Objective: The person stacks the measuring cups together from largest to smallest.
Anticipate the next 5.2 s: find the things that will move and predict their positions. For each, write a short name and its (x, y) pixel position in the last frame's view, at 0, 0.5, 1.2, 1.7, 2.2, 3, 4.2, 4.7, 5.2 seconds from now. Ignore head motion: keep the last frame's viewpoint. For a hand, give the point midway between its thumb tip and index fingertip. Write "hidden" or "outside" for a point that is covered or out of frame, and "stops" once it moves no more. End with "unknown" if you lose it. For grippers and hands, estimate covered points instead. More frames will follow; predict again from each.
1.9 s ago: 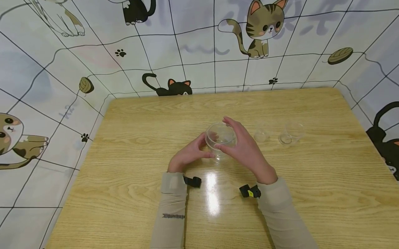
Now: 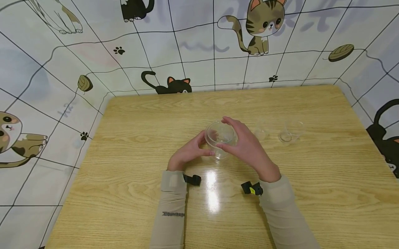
right hand: (222, 131) (222, 132) (223, 131) (223, 132) (222, 133) (223, 133) (229, 127) (233, 126) (235, 126)

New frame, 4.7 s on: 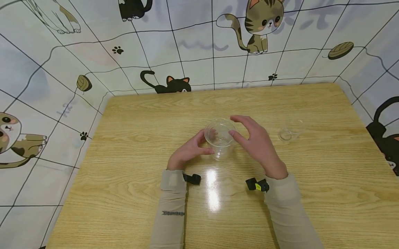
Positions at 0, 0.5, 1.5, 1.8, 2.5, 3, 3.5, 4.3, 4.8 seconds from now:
right hand: (233, 125) (234, 125) (242, 122) (250, 119) (263, 115) (277, 111) (289, 108) (307, 109) (314, 112)

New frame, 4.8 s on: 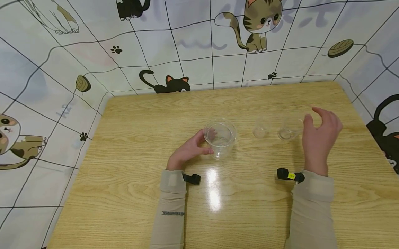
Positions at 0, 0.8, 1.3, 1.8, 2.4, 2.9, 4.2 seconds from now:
right hand: (314, 110) (310, 115) (305, 117) (303, 118) (303, 117) (297, 116) (293, 114)

